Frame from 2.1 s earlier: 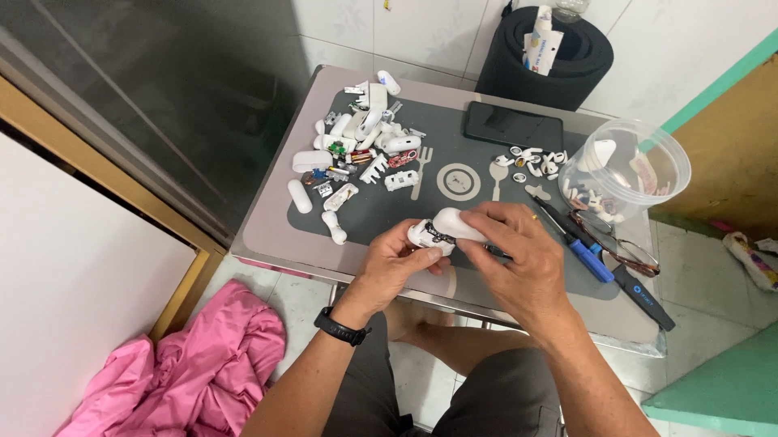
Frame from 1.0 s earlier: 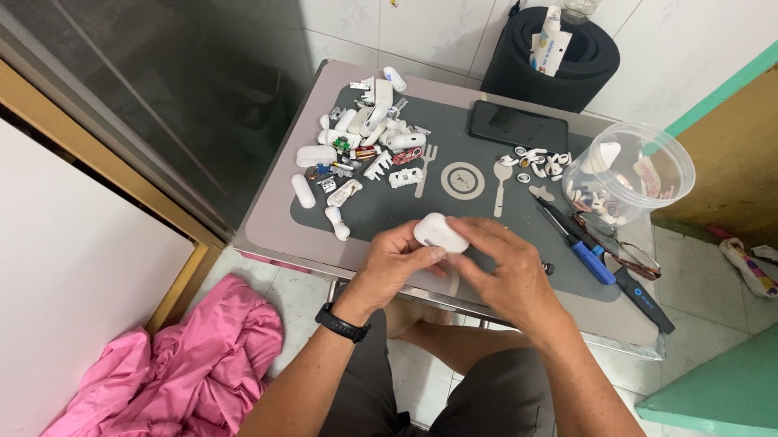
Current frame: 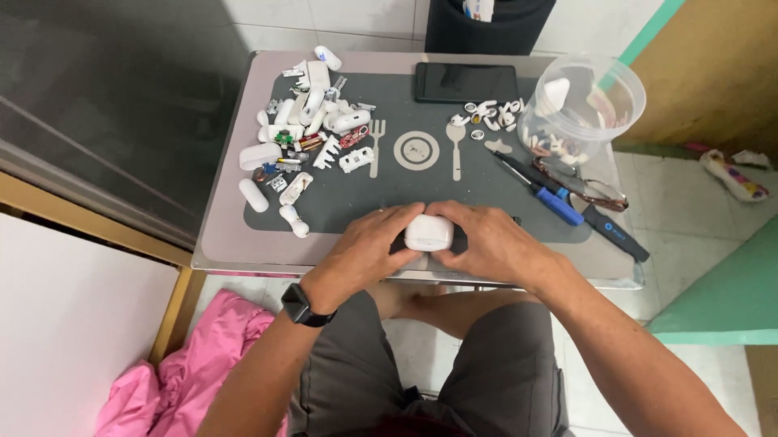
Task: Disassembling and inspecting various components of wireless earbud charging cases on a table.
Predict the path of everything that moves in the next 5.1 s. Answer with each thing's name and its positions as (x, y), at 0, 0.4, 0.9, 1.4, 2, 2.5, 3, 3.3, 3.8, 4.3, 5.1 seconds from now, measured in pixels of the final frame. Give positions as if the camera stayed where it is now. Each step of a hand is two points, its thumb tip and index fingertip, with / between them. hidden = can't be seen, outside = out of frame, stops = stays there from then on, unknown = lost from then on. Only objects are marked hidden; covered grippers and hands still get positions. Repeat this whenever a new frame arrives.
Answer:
white earbud charging case with hinged lid: (429, 233) (422, 227) (426, 225) (419, 216) (425, 222) (426, 223) (427, 222) (426, 222) (429, 221) (429, 225) (435, 235)
left hand: (418, 251)/(425, 203) (414, 244)/(419, 202) (418, 243)/(422, 204) (411, 215)/(416, 213) (403, 203)/(405, 231) (403, 200)/(401, 236) (404, 201)/(401, 236) (404, 202)/(403, 236) (421, 218)/(421, 212) (412, 232)/(414, 216) (417, 219)/(417, 237)
right hand: (436, 255)/(426, 211) (428, 248)/(421, 207) (432, 243)/(423, 206) (418, 230)/(420, 203) (424, 243)/(423, 221) (422, 244)/(423, 219) (424, 242)/(423, 219) (425, 242)/(424, 219) (429, 242)/(429, 222) (430, 237)/(429, 228) (432, 244)/(437, 214)

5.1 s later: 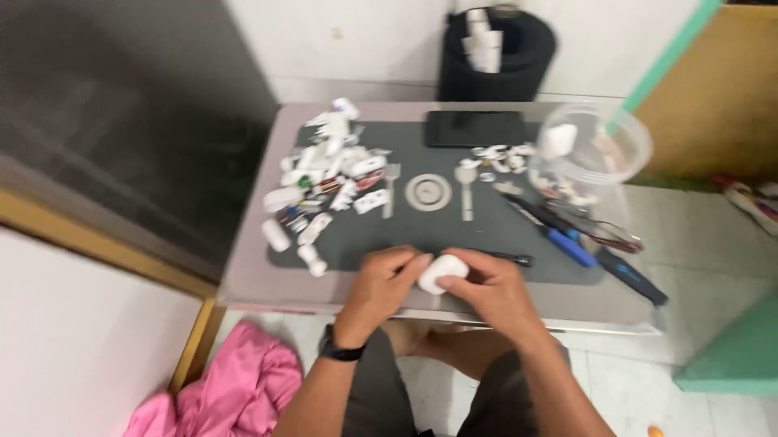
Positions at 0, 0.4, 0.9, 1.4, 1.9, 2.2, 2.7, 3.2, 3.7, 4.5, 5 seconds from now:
left hand: (425, 257)/(425, 275) (417, 253)/(427, 241) (409, 246)/(422, 242) (423, 263)/(426, 251) (416, 251)/(425, 247) (419, 253)/(427, 249) (427, 267)/(433, 247) (416, 250)/(428, 242) (421, 255)/(429, 247) (432, 273)/(433, 247) (427, 268)/(429, 245)
right hand: (440, 282)/(446, 252) (440, 274)/(442, 247) (441, 283)/(442, 257) (443, 280)/(446, 257) (443, 280)/(448, 249) (443, 282)/(449, 243) (448, 278)/(456, 234) (444, 280)/(451, 236) (443, 279)/(451, 235) (445, 279)/(453, 237) (438, 291)/(442, 249)

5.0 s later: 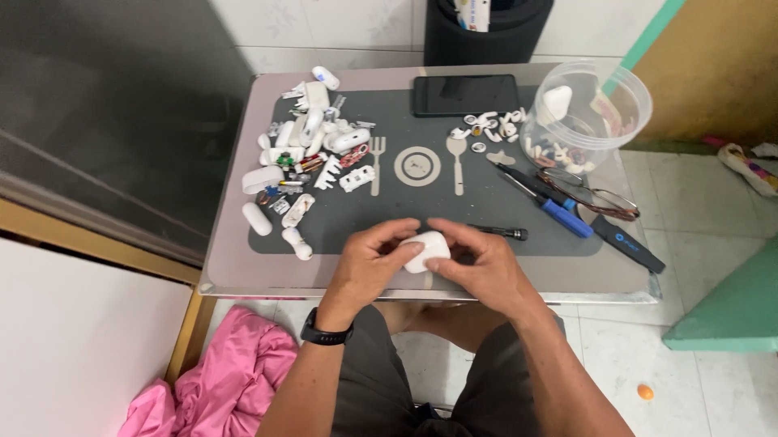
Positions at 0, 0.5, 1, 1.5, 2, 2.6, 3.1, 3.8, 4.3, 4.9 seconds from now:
white earbud charging case with hinged lid: (425, 251) (422, 251) (422, 258) (417, 251) (426, 249) (421, 250) (439, 240) (562, 147) stops
black precision screwdriver: (492, 231) (492, 231) (492, 231) (492, 231) (492, 231) (492, 231) (492, 231) (492, 231) (492, 231) (441, 220)
left hand: (418, 247)/(419, 224) (406, 232)/(414, 215) (420, 252)/(424, 231) (420, 251)/(420, 229) (407, 230)/(419, 225) (397, 229)/(411, 223) (399, 233)/(411, 229) (405, 239)/(417, 235) (416, 240)/(423, 230) (421, 276)/(423, 272)
right hand: (430, 271)/(433, 227) (427, 277)/(428, 225) (426, 272)/(426, 232) (436, 262)/(432, 223) (435, 270)/(437, 221) (432, 269)/(436, 223) (451, 256)/(460, 221) (590, 119)/(596, 96) (509, 271)/(510, 248) (445, 230)/(441, 223)

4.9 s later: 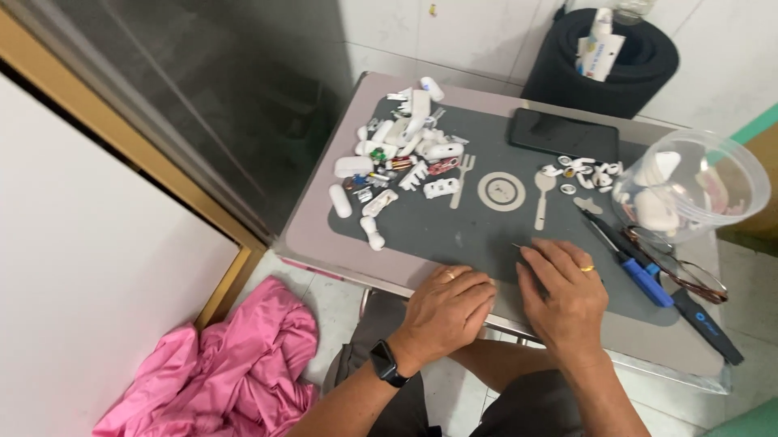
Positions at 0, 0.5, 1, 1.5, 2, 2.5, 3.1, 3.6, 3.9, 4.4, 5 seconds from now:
white inner case frame with holes: (441, 187) (441, 187) (453, 210) (466, 228) (520, 251) (519, 254) (524, 258) (520, 253) (520, 255) (524, 255) (531, 256)
red circuit board with battery: (442, 165) (442, 165) (442, 165) (442, 165) (442, 165) (442, 165) (442, 165) (442, 165) (449, 163) (475, 207) (470, 224)
black precision screwdriver: (520, 248) (574, 244) (711, 278) stops
left hand: (493, 296)/(494, 292) (459, 240)/(461, 215) (456, 227)/(459, 216) (473, 245)/(476, 208) (516, 271)/(522, 230) (501, 259)/(507, 241) (505, 263)/(511, 248) (485, 230)/(487, 216) (439, 174)/(437, 170) (463, 216)/(467, 205) (456, 228)/(466, 219)
right hand: (523, 258)/(523, 251) (571, 260)/(567, 252) (519, 249)/(526, 228) (516, 261)/(532, 228) (521, 266)/(530, 239) (521, 266)/(531, 240) (526, 262)/(535, 248) (520, 260)/(533, 242) (525, 261)/(534, 245) (532, 259)/(541, 244) (516, 267)/(536, 240)

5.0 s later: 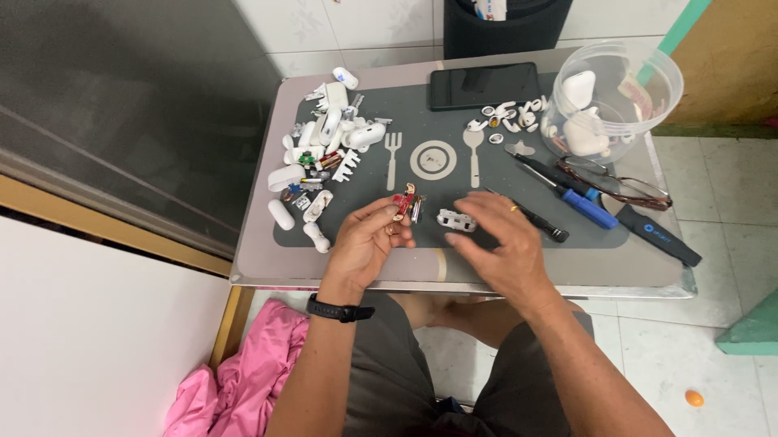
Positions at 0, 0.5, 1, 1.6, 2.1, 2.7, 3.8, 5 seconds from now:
white inner case frame with holes: (456, 221) hidden hidden (465, 220) (479, 224) stops
red circuit board with battery: (405, 204) (418, 213) (422, 210) (409, 195) (438, 195) stops
white case outer shell with port: (367, 135) (367, 135) (367, 135) (367, 135) (367, 135) (367, 135) (367, 135) (393, 155)
white comb-shaped plastic bracket: (345, 165) (345, 165) (345, 165) (345, 165) (345, 165) (367, 167) (353, 182) (353, 182)
left hand: (393, 211)/(402, 200) (406, 215)/(418, 202) (418, 225)/(417, 199) (414, 207)/(401, 183) (345, 172)/(339, 155) (366, 182)/(367, 165) (351, 146)/(356, 125) (375, 151)/(379, 139)
right hand: (447, 235)/(455, 205) (417, 234)/(431, 206) (419, 231)/(435, 207) (467, 230)/(466, 214) (494, 219)/(492, 207) (518, 211)/(514, 196) (516, 213)/(512, 201) (513, 212)/(509, 201)

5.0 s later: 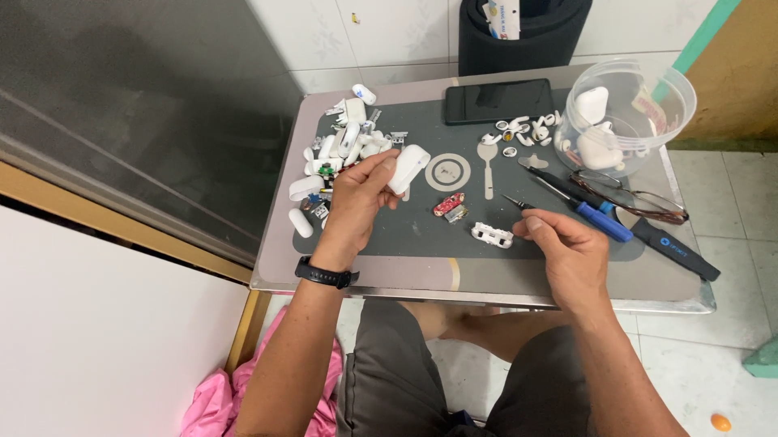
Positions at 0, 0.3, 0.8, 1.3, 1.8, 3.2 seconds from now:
white case outer shell with port: (408, 168) (464, 174) (503, 198) stops
left hand: (392, 163)/(395, 152) (462, 180)/(463, 156) (486, 180)/(481, 178) (383, 162)/(379, 168) (398, 164)/(386, 167) (396, 139)/(403, 133)

